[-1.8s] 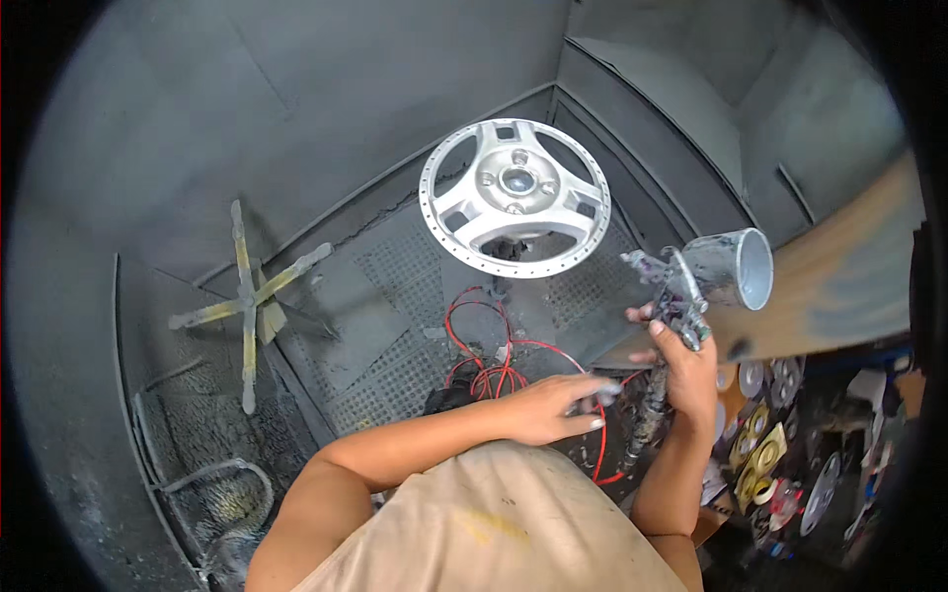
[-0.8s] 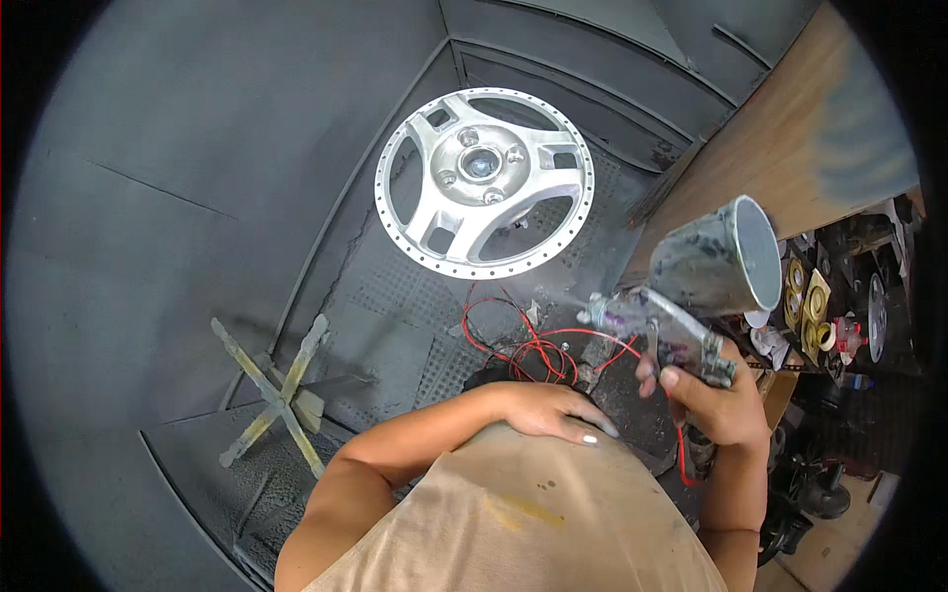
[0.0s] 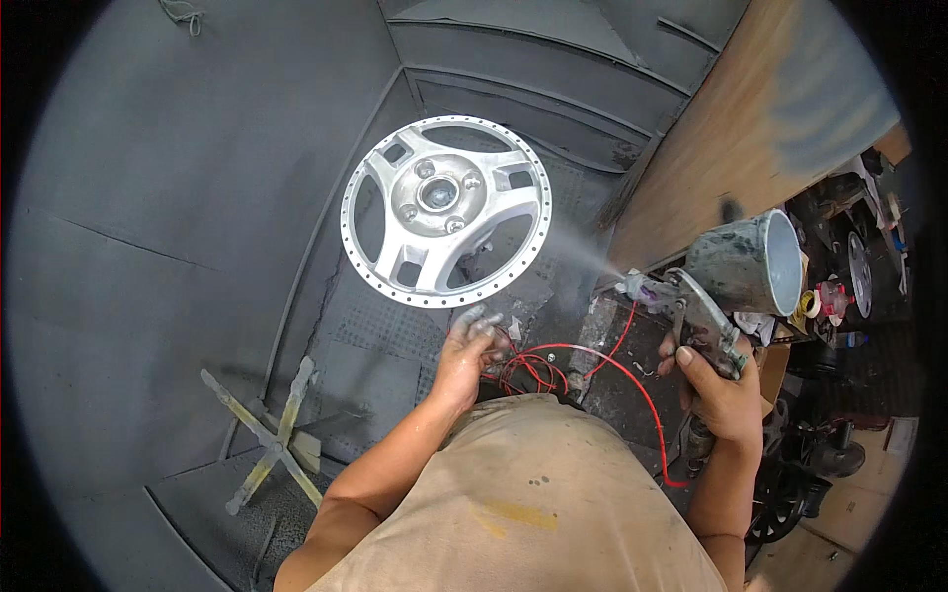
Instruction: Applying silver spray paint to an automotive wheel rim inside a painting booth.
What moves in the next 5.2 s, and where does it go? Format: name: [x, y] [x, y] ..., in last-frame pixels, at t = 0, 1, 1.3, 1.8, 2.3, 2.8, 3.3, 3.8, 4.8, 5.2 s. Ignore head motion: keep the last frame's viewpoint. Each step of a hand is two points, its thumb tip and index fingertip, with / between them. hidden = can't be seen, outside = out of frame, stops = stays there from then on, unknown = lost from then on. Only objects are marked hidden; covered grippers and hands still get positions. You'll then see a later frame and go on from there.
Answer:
paint spray gun with metal cup: [708, 308] [728, 282] [642, 264] [660, 211] [638, 200] [611, 199] [625, 178] [616, 154] [675, 219] [691, 220]
left hand: [493, 328]/[491, 311] [478, 328]/[479, 308] [370, 292]/[354, 268] [454, 328]/[436, 286] [405, 295]/[398, 275] [508, 333]/[496, 293] [419, 294]/[415, 267] [489, 333]/[487, 303] [461, 311]/[471, 290] [432, 309]/[448, 300]
right hand: [681, 352]/[675, 333] [700, 332]/[696, 298] [627, 323]/[618, 308] [648, 272]/[647, 256] [627, 259]/[627, 253] [605, 256]/[609, 251] [621, 231]/[625, 224] [602, 211]/[612, 209] [664, 286]/[658, 257] [674, 267]/[670, 269]

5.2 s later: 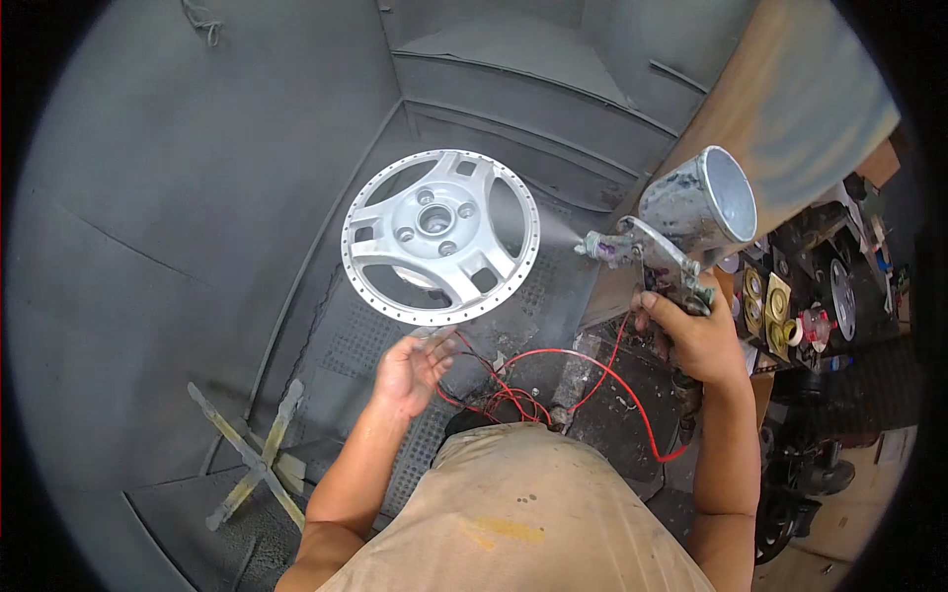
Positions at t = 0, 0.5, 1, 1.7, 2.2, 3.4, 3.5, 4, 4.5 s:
paint spray gun with metal cup: [664, 255] [687, 268] [663, 290] [669, 274] [653, 296] [637, 306] [621, 304] [612, 327] [657, 308]
left hand: [421, 337]/[436, 330] [345, 313]/[354, 302] [426, 338]/[443, 327] [404, 338]/[427, 333] [319, 315]/[360, 316] [481, 389]/[499, 390] [494, 395]/[511, 397] [413, 347]/[418, 338] [463, 364]/[450, 338]
right hand: [647, 298]/[644, 301] [667, 303]/[664, 305] [649, 329]/[640, 325] [646, 310]/[644, 306] [630, 333]/[626, 334] [616, 354]/[610, 345] [604, 355]/[598, 349] [596, 381]/[595, 373] [637, 351]/[635, 350]

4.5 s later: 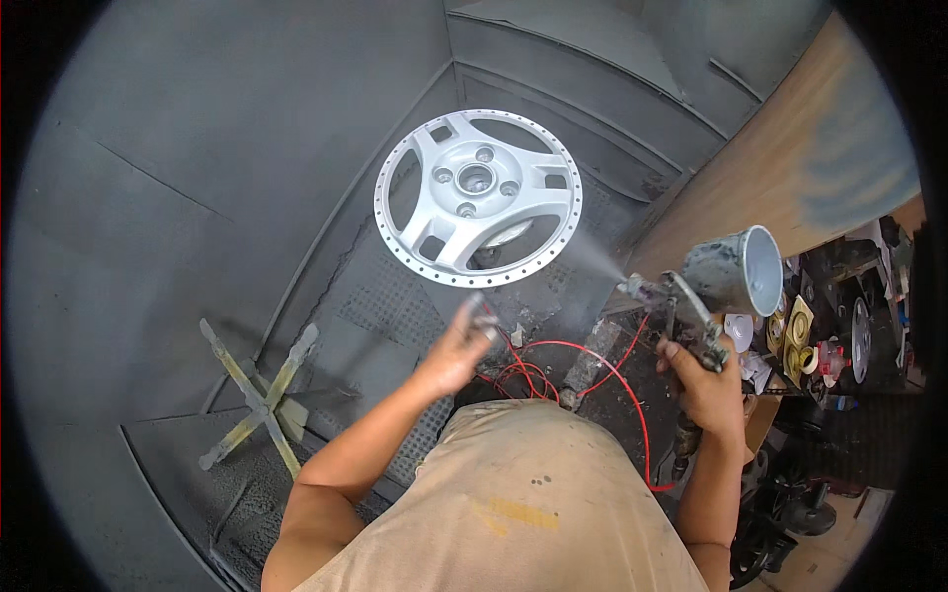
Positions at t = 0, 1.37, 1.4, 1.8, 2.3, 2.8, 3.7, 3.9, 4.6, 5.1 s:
paint spray gun with metal cup: [696, 305] [670, 324] [667, 325] [624, 335] [705, 298] [661, 333] [669, 330] [704, 303] [748, 282] [742, 275]
left hand: [490, 331]/[479, 303] [540, 384]/[560, 354] [542, 387]/[561, 360] [506, 369]/[513, 341] [446, 301]/[435, 271] [510, 379]/[518, 347] [503, 362]/[500, 327] [446, 304]/[435, 277] [497, 381]/[508, 362] [495, 381]/[504, 362]
right hand: [670, 345]/[668, 344] [647, 362]/[644, 359] [642, 366]/[639, 362] [607, 385]/[605, 377] [678, 334]/[676, 332] [643, 374]/[639, 369] [649, 377]/[645, 370] [676, 342]/[672, 325] [722, 311]/[721, 302] [719, 304]/[717, 294]

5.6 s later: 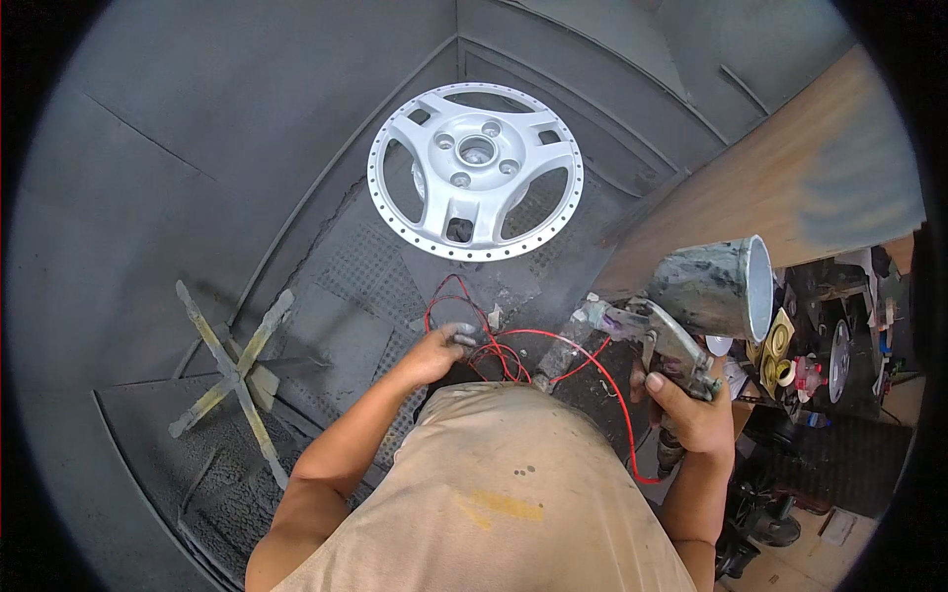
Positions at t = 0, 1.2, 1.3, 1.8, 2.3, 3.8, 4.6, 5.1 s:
silver three-spoke wheel rim: [476, 166] [476, 166] [476, 166] [476, 166] [482, 167] [516, 162] [499, 149] [511, 123]
paint spray gun with metal cup: [674, 327] [728, 298] [725, 293] [689, 339] [714, 320] [690, 310] [600, 63] [713, 126]
left hand: [461, 350]/[472, 332] [464, 352]/[476, 337] [469, 357]/[482, 344] [418, 302]/[423, 271] [427, 279]/[426, 240] [502, 411]/[499, 411] [407, 237]/[411, 211] [405, 197]/[415, 172]
right hand: [652, 373]/[645, 360] [700, 326]/[701, 306] [696, 328]/[694, 311] [663, 382]/[661, 358] [686, 352]/[686, 345] [672, 338]/[669, 320] [593, 104]/[593, 110] [707, 160]/[707, 162]

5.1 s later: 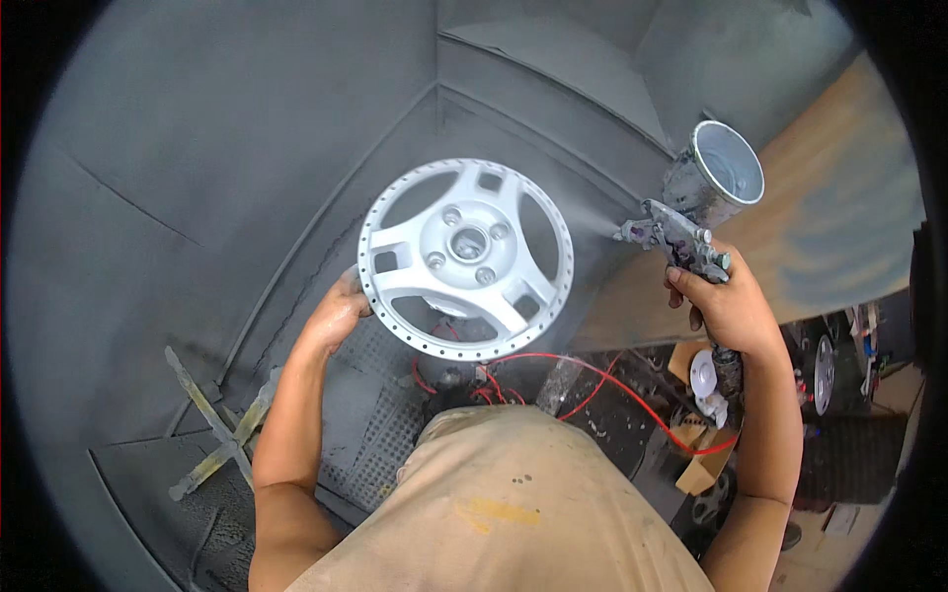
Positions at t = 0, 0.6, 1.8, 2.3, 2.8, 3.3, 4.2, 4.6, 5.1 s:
silver three-spoke wheel rim: [467, 255] [491, 276] [497, 269] [497, 269] [497, 269] [500, 261] [499, 248] [484, 219] [479, 208]
paint spray gun with metal cup: [683, 231] [662, 329] [641, 240] [618, 235] [623, 262] [690, 212] [665, 187] [589, 138] [663, 134]
left hand: [373, 303]/[382, 269] [497, 430]/[509, 407] [492, 403]/[500, 380] [497, 406]/[504, 381] [477, 400]/[483, 374] [402, 336]/[393, 300] [452, 367]/[436, 318] [480, 371]/[473, 327] [422, 320]/[410, 290]
right hand: [673, 272]/[674, 271] [666, 379]/[664, 359] [634, 310]/[623, 290] [617, 302]/[599, 269] [628, 329]/[616, 310] [678, 255]/[675, 249] [656, 233]/[654, 233] [588, 175]/[585, 176] [654, 166]/[646, 151]

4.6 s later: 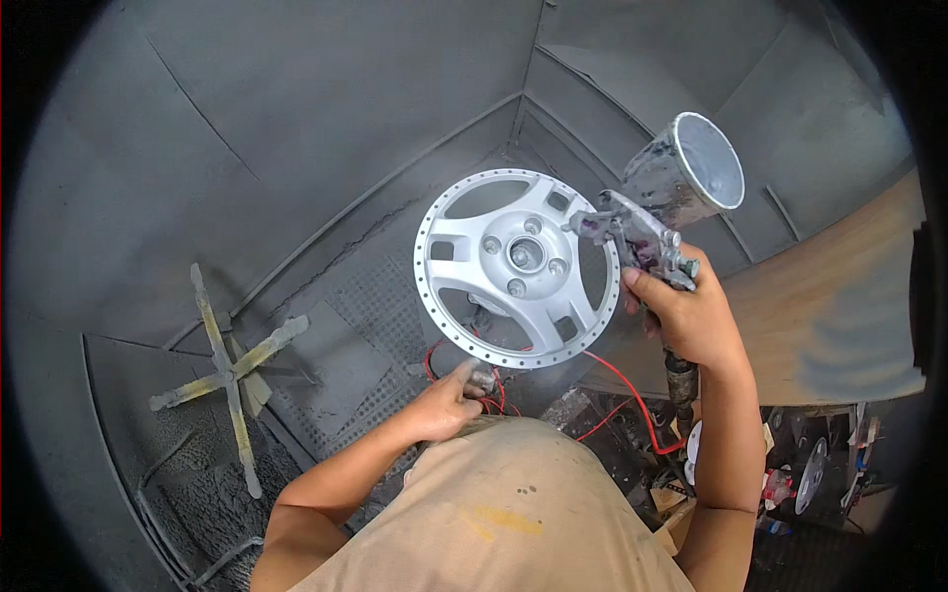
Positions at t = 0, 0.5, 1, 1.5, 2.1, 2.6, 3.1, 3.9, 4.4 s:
paint spray gun with metal cup: [647, 229] [731, 234] [668, 217] [665, 225] [754, 315] [672, 368] [712, 345] [737, 312] [753, 333]
left hand: [469, 403]/[479, 359] [431, 339]/[431, 303] [463, 378]/[469, 348] [467, 380]/[474, 358] [468, 392]/[480, 374] [493, 427]/[501, 415] [494, 421]/[497, 407] [427, 323]/[431, 276] [443, 346]/[441, 294]
right hand: [631, 272]/[628, 269] [709, 266]/[708, 245] [650, 258]/[648, 257] [645, 271]/[643, 275] [724, 337]/[725, 327] [647, 395]/[654, 373] [694, 395]/[685, 363] [720, 374]/[720, 343] [737, 388]/[733, 351]

